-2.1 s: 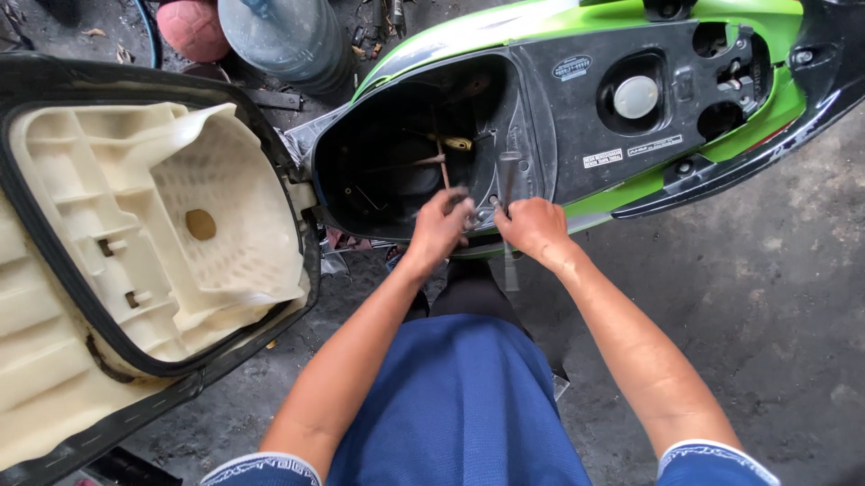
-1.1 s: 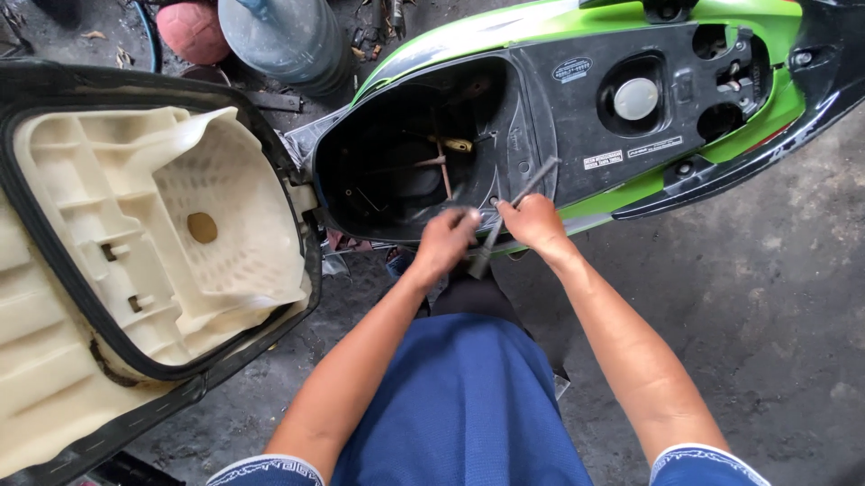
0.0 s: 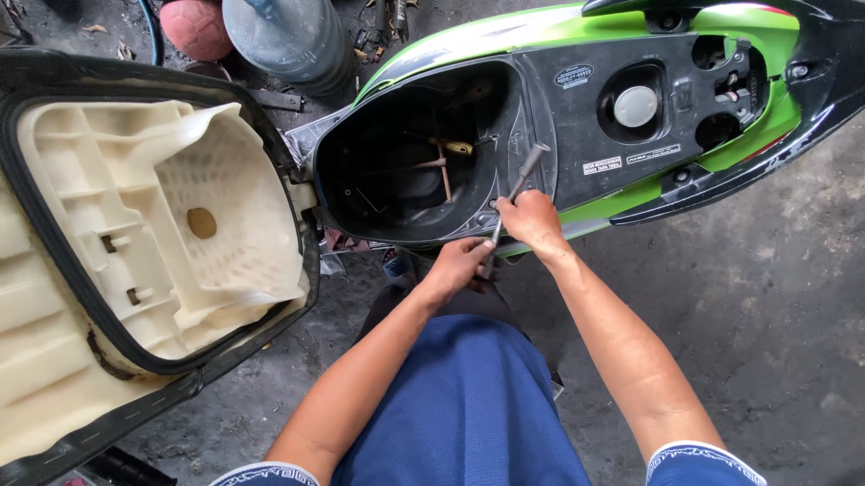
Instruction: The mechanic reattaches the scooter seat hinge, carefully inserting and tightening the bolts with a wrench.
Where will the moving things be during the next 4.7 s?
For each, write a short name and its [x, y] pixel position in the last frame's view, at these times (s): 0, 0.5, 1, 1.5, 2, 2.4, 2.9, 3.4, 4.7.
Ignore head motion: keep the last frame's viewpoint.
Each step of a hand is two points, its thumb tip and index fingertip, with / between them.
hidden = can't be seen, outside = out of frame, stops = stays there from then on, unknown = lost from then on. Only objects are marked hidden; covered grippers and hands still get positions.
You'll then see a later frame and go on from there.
left hand: [496, 243]/[493, 242] [473, 217]/[476, 211] [459, 197]/[459, 200] [507, 251]/[501, 244] [477, 256]/[481, 247] [483, 256]/[488, 253] [481, 276]/[486, 254] [466, 261]/[463, 243] [483, 264]/[487, 255]
right hand: [499, 199]/[509, 222] [502, 224]/[505, 188] [493, 225]/[506, 222] [507, 206]/[515, 216] [513, 208]/[509, 204] [525, 220]/[515, 213] [523, 219]/[506, 209] [492, 220]/[492, 220] [517, 224]/[510, 213]

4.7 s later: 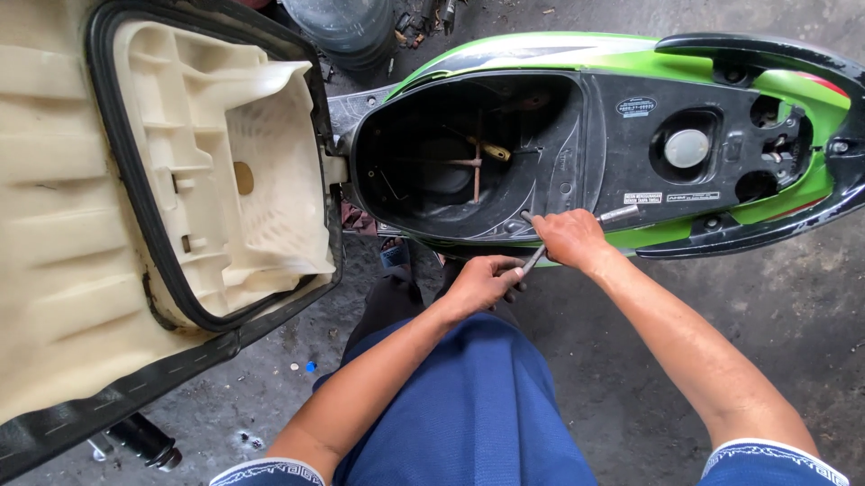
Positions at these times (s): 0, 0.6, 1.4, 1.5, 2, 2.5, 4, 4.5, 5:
left hand: [522, 272]/[524, 263] [515, 274]/[515, 265] [522, 277]/[522, 262] [530, 286]/[527, 272] [531, 283]/[526, 271] [519, 248]/[517, 241] [524, 276]/[522, 274] [531, 267]/[532, 267] [532, 266]/[535, 266]
right hand: [549, 238]/[544, 226] [529, 226]/[530, 229] [550, 232]/[555, 233] [552, 234]/[553, 231] [548, 232]/[548, 227] [537, 234]/[543, 227] [571, 239]/[576, 232] [571, 217]/[577, 219] [566, 202]/[570, 216]

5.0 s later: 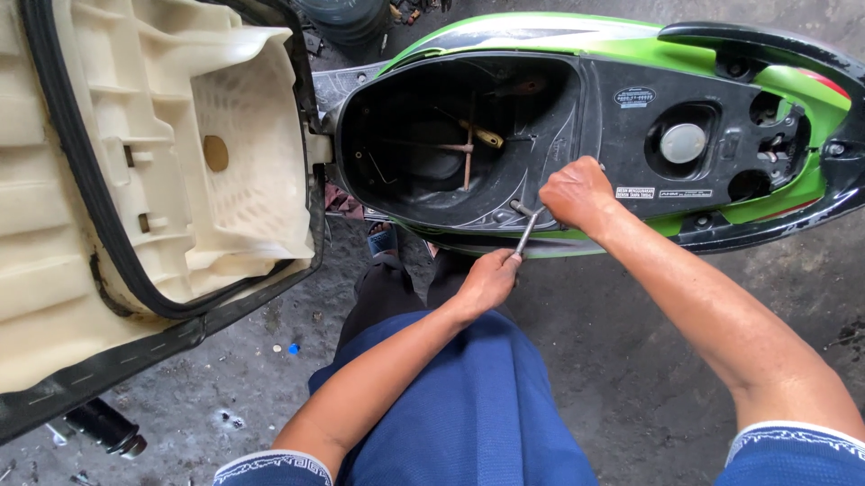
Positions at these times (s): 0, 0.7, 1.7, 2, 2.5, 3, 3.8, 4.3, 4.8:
Y-shaped metal socket wrench: [537, 215] [539, 205] [536, 219] [549, 225] [538, 217] [541, 214] [530, 212] [539, 209] [559, 75]
left hand: [521, 258]/[523, 258] [529, 240]/[530, 243] [523, 250]/[523, 254] [530, 253]/[528, 254] [480, 272]/[481, 261] [483, 263]/[483, 249] [523, 182]/[516, 192] [487, 211]/[484, 213] [426, 221]/[411, 201]
right hand: [559, 193]/[562, 208] [549, 185]/[554, 196] [528, 214]/[537, 225] [541, 225]/[552, 220] [532, 220]/[541, 226] [519, 212]/[527, 223] [517, 211]/[520, 226] [520, 208]/[534, 220] [549, 89]/[549, 81]

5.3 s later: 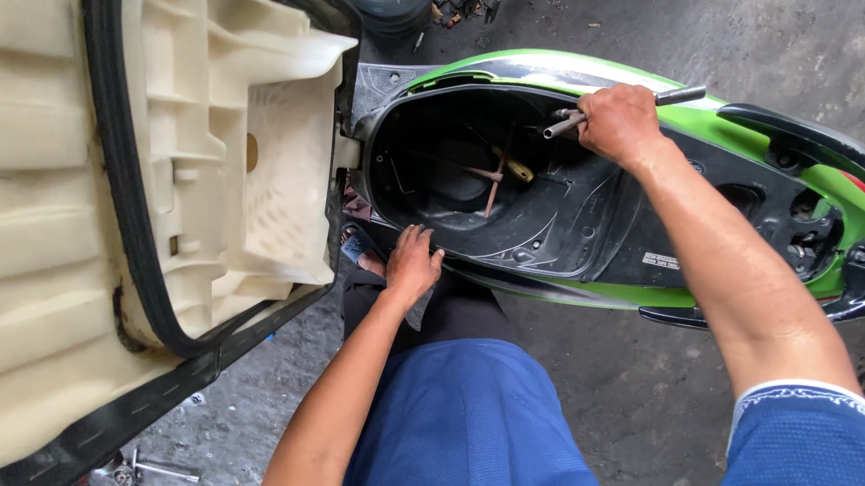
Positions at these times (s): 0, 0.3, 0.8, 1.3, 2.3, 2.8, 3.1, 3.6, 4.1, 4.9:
Y-shaped metal socket wrench: [600, 112] [593, 108] [592, 118] [606, 106] [589, 111] [582, 111] [572, 117] [575, 117] [596, 113] [589, 113]
left hand: [440, 251]/[429, 230] [440, 254]/[431, 232] [440, 253]/[432, 232] [440, 254]/[431, 233] [553, 143]/[558, 93] [536, 130]/[525, 128] [541, 134]/[527, 127] [546, 122]/[526, 118] [550, 136]/[555, 127] [582, 174]/[575, 157]
right hand: [590, 118]/[596, 125] [580, 113]/[586, 112] [591, 120]/[594, 125] [579, 118]/[597, 115] [566, 122]/[573, 114] [551, 118]/[570, 109] [551, 122]/[566, 116] [547, 120]/[566, 117] [576, 126]/[579, 120] [575, 112]/[580, 114]

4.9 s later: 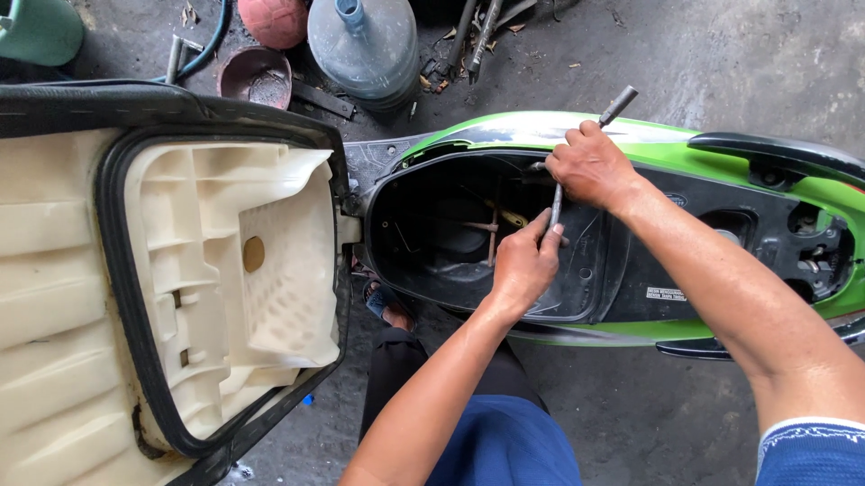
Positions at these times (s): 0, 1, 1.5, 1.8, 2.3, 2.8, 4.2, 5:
Y-shaped metal socket wrench: [565, 165] [547, 160] [566, 163] [581, 161] [566, 163] [562, 164] [538, 169] [546, 165]
left hand: [563, 226]/[556, 209] [537, 197]/[524, 213] [553, 204]/[552, 209] [585, 225]/[587, 216] [576, 221]/[576, 213] [566, 216]/[567, 210] [527, 188]/[524, 177] [521, 187]/[517, 178]
right hand: [555, 162]/[561, 163] [539, 164]/[546, 180] [556, 166]/[561, 173] [572, 165]/[578, 165] [556, 165]/[565, 165] [552, 164]/[558, 165] [528, 163]/[526, 171] [540, 167]/[543, 170]

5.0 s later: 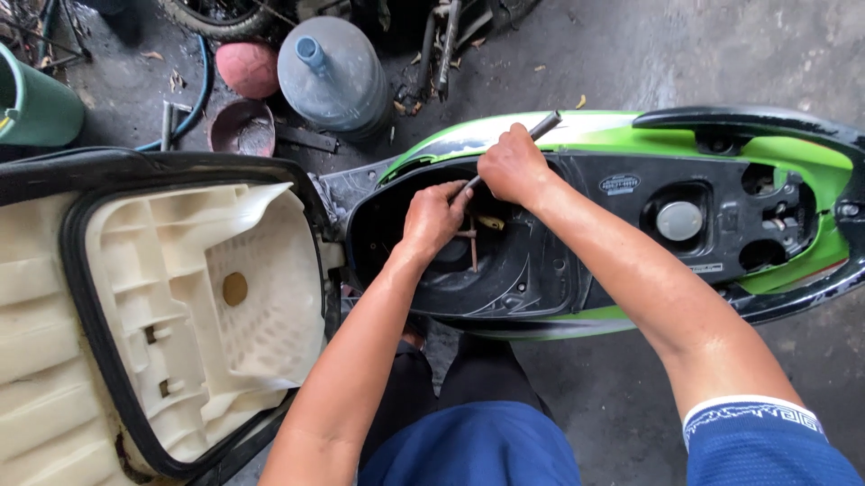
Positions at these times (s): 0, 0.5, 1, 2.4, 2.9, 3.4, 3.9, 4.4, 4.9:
Y-shaped metal socket wrench: [495, 166] [504, 169] [494, 169] [502, 165] [513, 169] [514, 181] [508, 171] [504, 168] [499, 177]
left hand: [471, 191]/[469, 182] [486, 196]/[482, 191] [476, 196]/[470, 191] [483, 169]/[469, 168] [495, 226]/[494, 206] [500, 250]/[499, 230] [497, 236]/[497, 222] [473, 209]/[481, 235] [471, 215]/[479, 240]
right hand: [492, 169]/[496, 171] [499, 180]/[500, 178] [490, 174]/[493, 180] [497, 170]/[510, 176] [510, 174]/[518, 175] [524, 172]/[526, 173] [514, 176]/[516, 171] [497, 179]/[504, 168] [487, 173]/[491, 177]

